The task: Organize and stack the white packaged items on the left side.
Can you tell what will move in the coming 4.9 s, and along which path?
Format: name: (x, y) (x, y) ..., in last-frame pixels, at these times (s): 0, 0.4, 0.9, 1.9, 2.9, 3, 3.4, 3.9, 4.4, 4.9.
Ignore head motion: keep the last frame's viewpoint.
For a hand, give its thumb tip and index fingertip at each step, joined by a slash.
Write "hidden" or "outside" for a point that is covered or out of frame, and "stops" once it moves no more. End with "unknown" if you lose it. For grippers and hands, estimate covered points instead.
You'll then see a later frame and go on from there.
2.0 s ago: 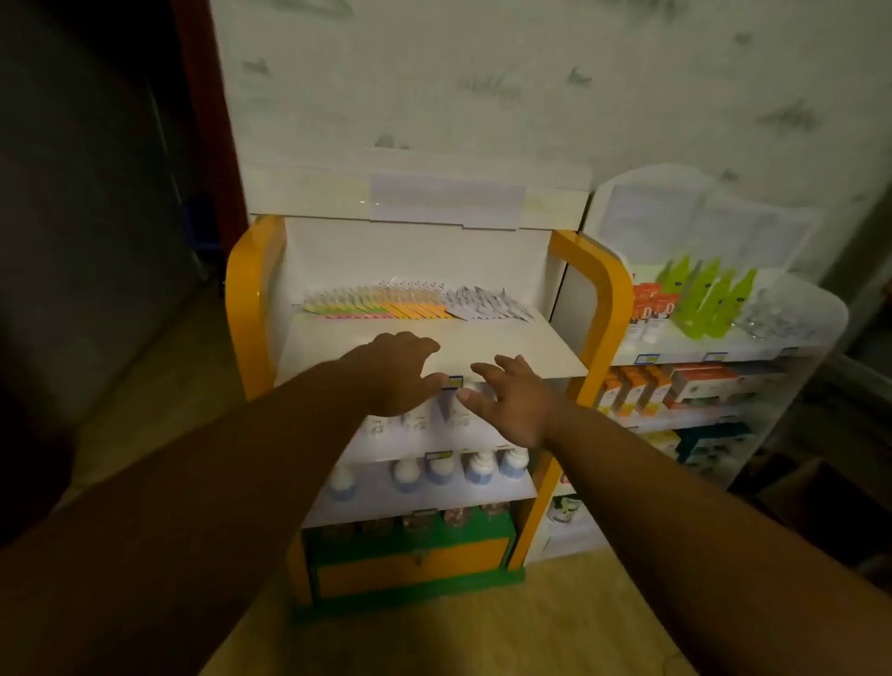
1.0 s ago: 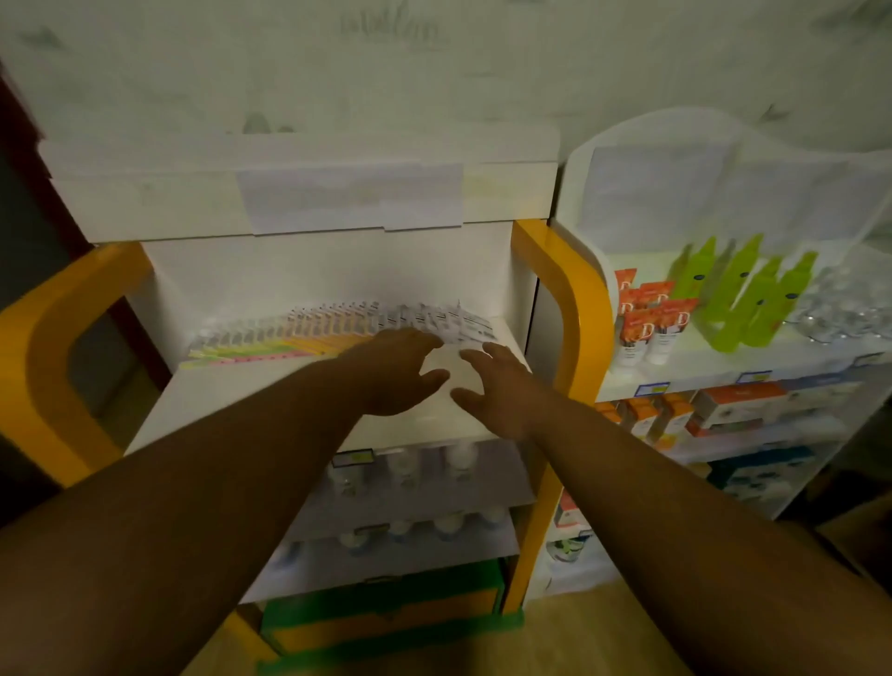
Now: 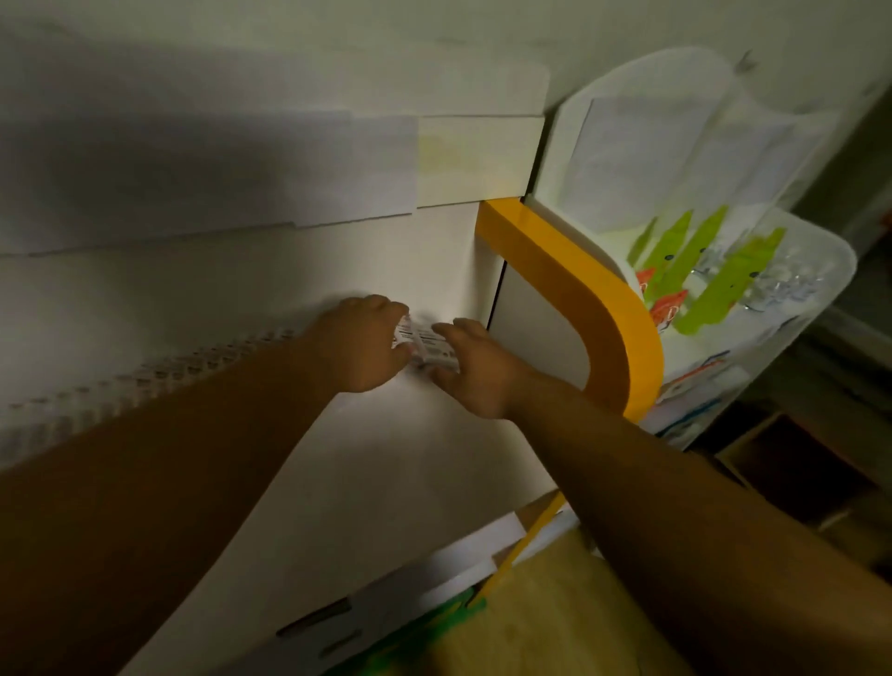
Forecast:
white packet with pink stripe: hidden hidden hidden (417, 316) (389, 330) (389, 331) (374, 348) (337, 390) (43, 562) outside
white packet with pink stripe: hidden hidden hidden hidden hidden hidden (446, 327) (424, 357) (233, 488) (72, 628)
left hand: (411, 346)/(404, 309) (411, 340)/(411, 311) (414, 356)/(411, 323) (402, 324)/(404, 321) (364, 333)/(351, 315) (365, 335)/(351, 317) (351, 358)/(343, 340) (311, 405)/(309, 380) outside outside
right hand: (428, 367)/(439, 326) (419, 353)/(440, 315) (407, 365)/(422, 323) (450, 310)/(432, 306) (422, 372)/(425, 339) (418, 372)/(425, 332) (455, 327)/(455, 310) (449, 357)/(461, 327) (269, 482)/(258, 465) (92, 631)/(111, 609)

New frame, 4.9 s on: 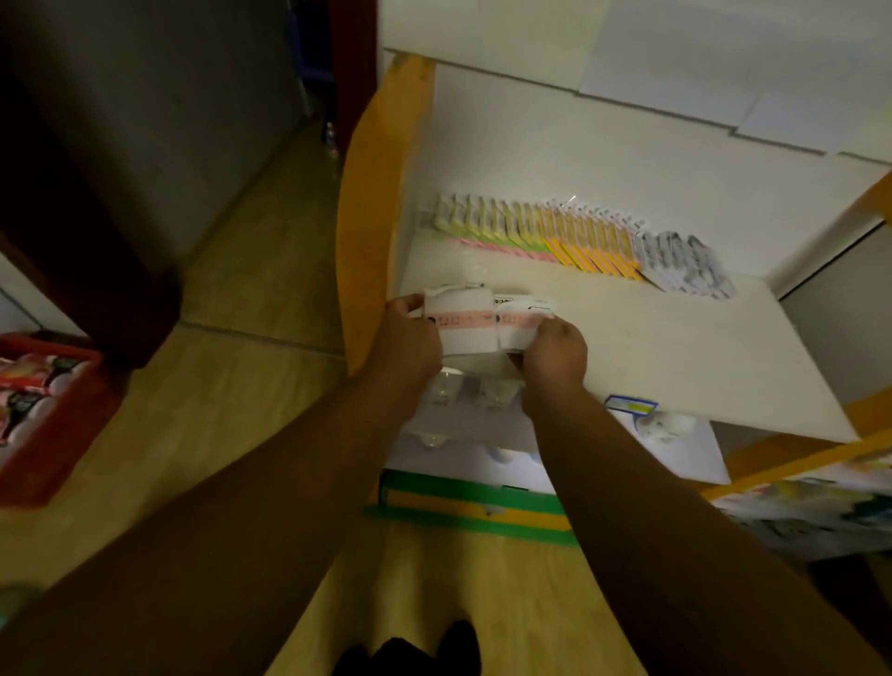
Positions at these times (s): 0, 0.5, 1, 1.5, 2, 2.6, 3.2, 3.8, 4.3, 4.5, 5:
white packet with pink stripe: (463, 321) (459, 340) (464, 338) (468, 326) (472, 324) (476, 316) stops
white packet with pink stripe: (521, 322) (492, 313) (500, 320) hidden hidden hidden hidden hidden hidden hidden hidden
left hand: (427, 316)/(421, 292) (429, 337)/(415, 308) (437, 337)/(425, 313) (444, 313)/(436, 304) (463, 346)/(454, 319) (476, 333)/(450, 284) (649, 309)/(625, 261) (769, 269)/(756, 256) (743, 268)/(736, 254) (742, 261)/(733, 258) (792, 255)/(782, 245)
right hand: (542, 326)/(535, 325) (504, 327)/(512, 305) (515, 310)/(514, 305) (496, 319)/(490, 320) (505, 313)/(511, 313) (528, 317)/(539, 309) (684, 313)/(691, 298) (755, 269)/(747, 254) (725, 271)/(731, 260) (725, 266)/(732, 259) (802, 257)/(791, 256)

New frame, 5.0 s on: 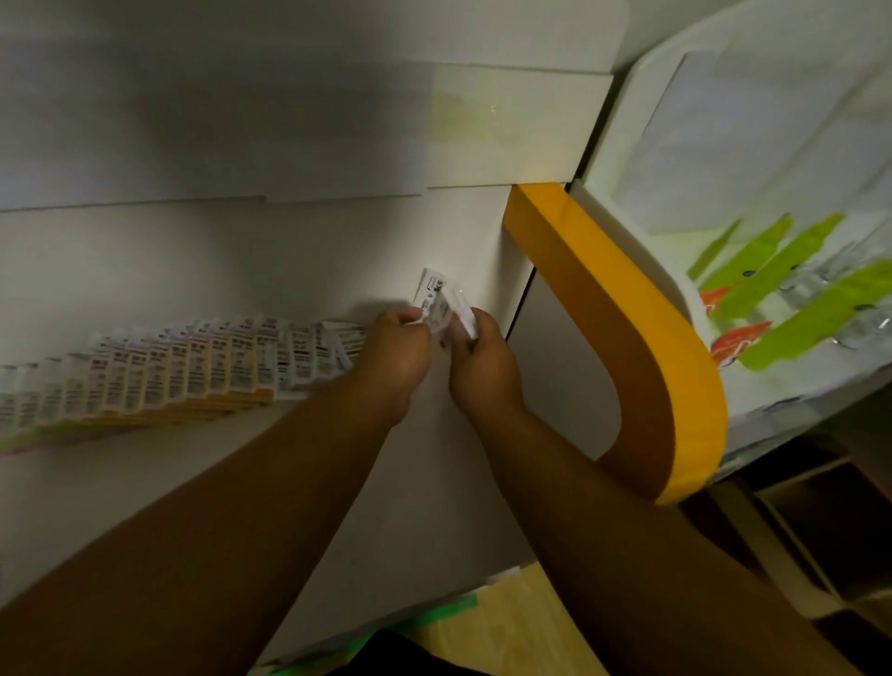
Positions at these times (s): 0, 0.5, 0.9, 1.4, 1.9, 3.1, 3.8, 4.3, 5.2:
white packet with pink stripe: (459, 312) (444, 325) (459, 383) (425, 413) (216, 507) outside outside outside hidden
white packet with blue stripe: (431, 294) (438, 282) (455, 344) (419, 372) (198, 456) outside outside outside outside
left hand: (435, 328)/(432, 311) (428, 354)/(442, 326) (436, 402)/(440, 385) (396, 428)/(400, 417) (160, 538)/(196, 511) outside outside outside outside
right hand: (455, 321)/(456, 313) (460, 331)/(465, 312) (480, 384)/(476, 369) (453, 414)/(454, 396) (242, 515)/(260, 481) outside outside outside outside

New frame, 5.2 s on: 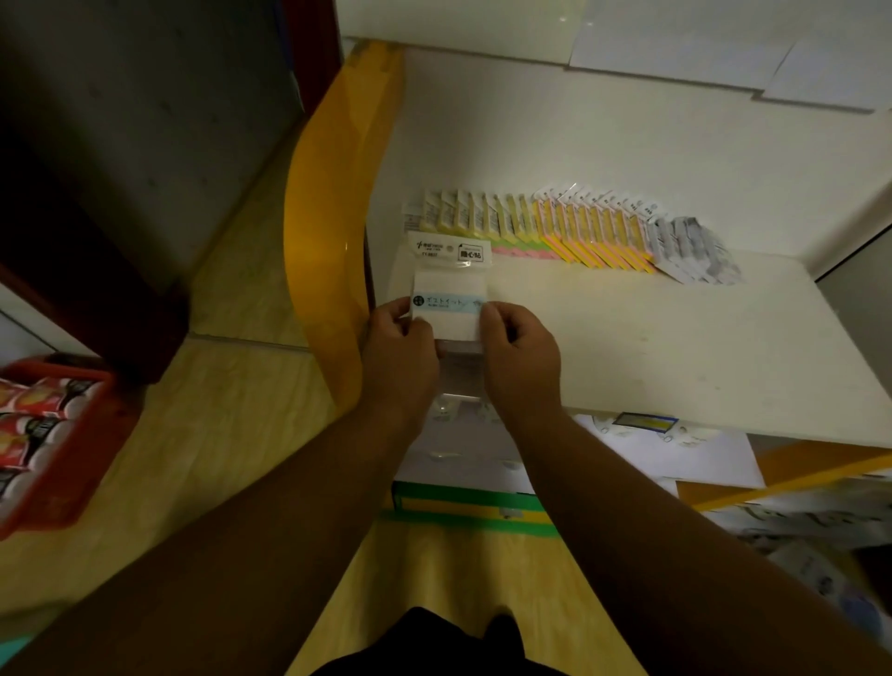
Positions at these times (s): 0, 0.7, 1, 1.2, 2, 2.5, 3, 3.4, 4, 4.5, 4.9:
white packet with blue stripe: (450, 295) (458, 311) (460, 308) (468, 300) (476, 300) stops
left hand: (418, 317)/(408, 298) (425, 328)/(423, 311) (424, 321)/(421, 308) (435, 311)/(435, 300) (548, 254)/(538, 231) (751, 249)/(732, 227) (760, 253)/(741, 229) (743, 245)/(730, 222) (759, 234)/(747, 214) (789, 259)/(778, 227) (785, 235)/(773, 239)
right hand: (495, 306)/(482, 309) (496, 314)/(492, 316) (493, 313)/(490, 317) (499, 305)/(496, 310) (600, 297)/(600, 289) (744, 263)/(730, 256) (771, 263)/(763, 251) (738, 263)/(726, 254) (758, 226)/(735, 243) (775, 247)/(770, 256) (809, 252)/(801, 257)

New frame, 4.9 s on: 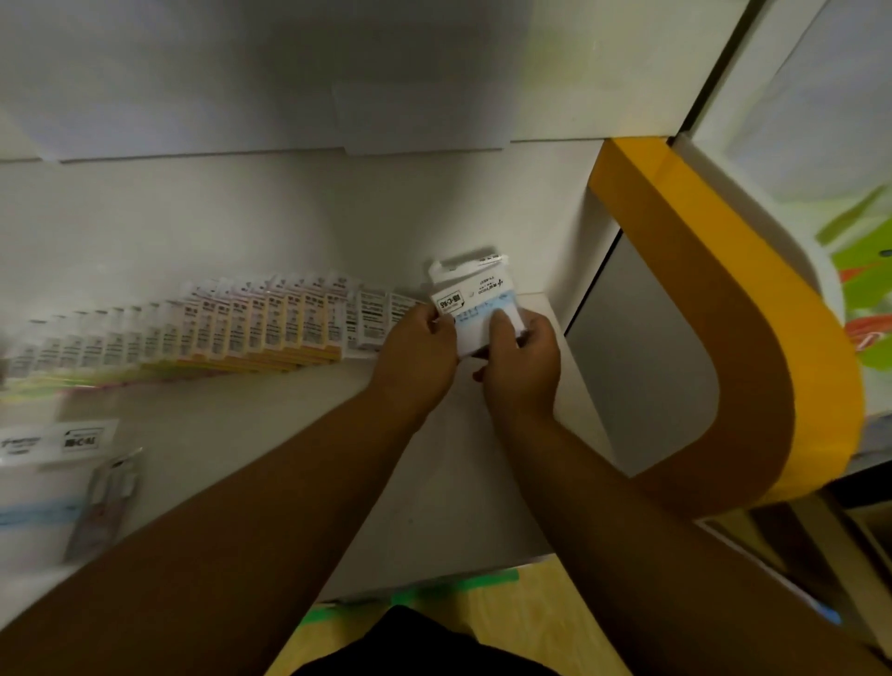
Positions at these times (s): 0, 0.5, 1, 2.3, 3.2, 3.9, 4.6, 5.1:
white blue-striped packet with folded header: (478, 309) (462, 336) (429, 361) (27, 512) (12, 494) (10, 505) hidden hidden
white packet with blue stripe: (468, 270) (449, 298) (411, 322) outside outside outside outside (2, 494)
left hand: (452, 308)/(460, 306) (424, 333)/(416, 322) (384, 365)/(389, 353) outside outside outside outside outside
right hand: (501, 315)/(506, 315) (490, 340)/(486, 338) (457, 365)/(453, 365) (81, 516)/(100, 516) (72, 499)/(37, 525) (33, 515)/(66, 507) (17, 501)/(28, 508) (39, 496)/(68, 501)

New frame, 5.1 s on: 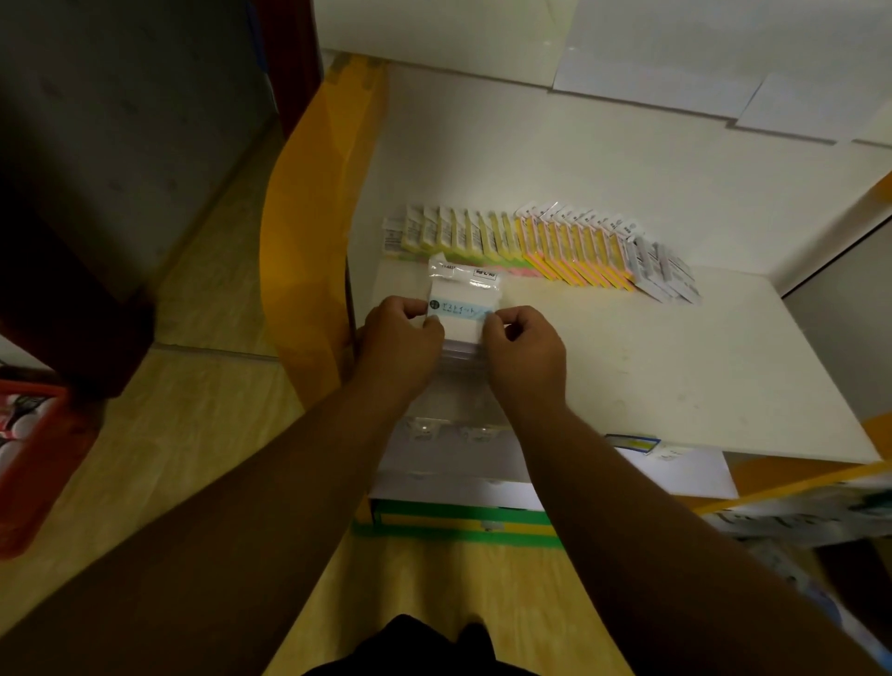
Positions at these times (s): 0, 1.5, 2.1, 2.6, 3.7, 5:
bunch of white pink-striped packets: hidden (707, 266) (707, 266) (719, 255) (758, 252) (556, 298)
left hand: (433, 313)/(420, 301) (684, 277)/(669, 235) (683, 274)/(681, 239) (699, 282)/(707, 253) (716, 265)/(715, 262) (517, 294)/(510, 277)
right hand: (494, 312)/(497, 323) (714, 277)/(717, 257) (668, 289)/(682, 262) (678, 279)/(684, 262) (751, 266)/(741, 262) (575, 302)/(564, 312)

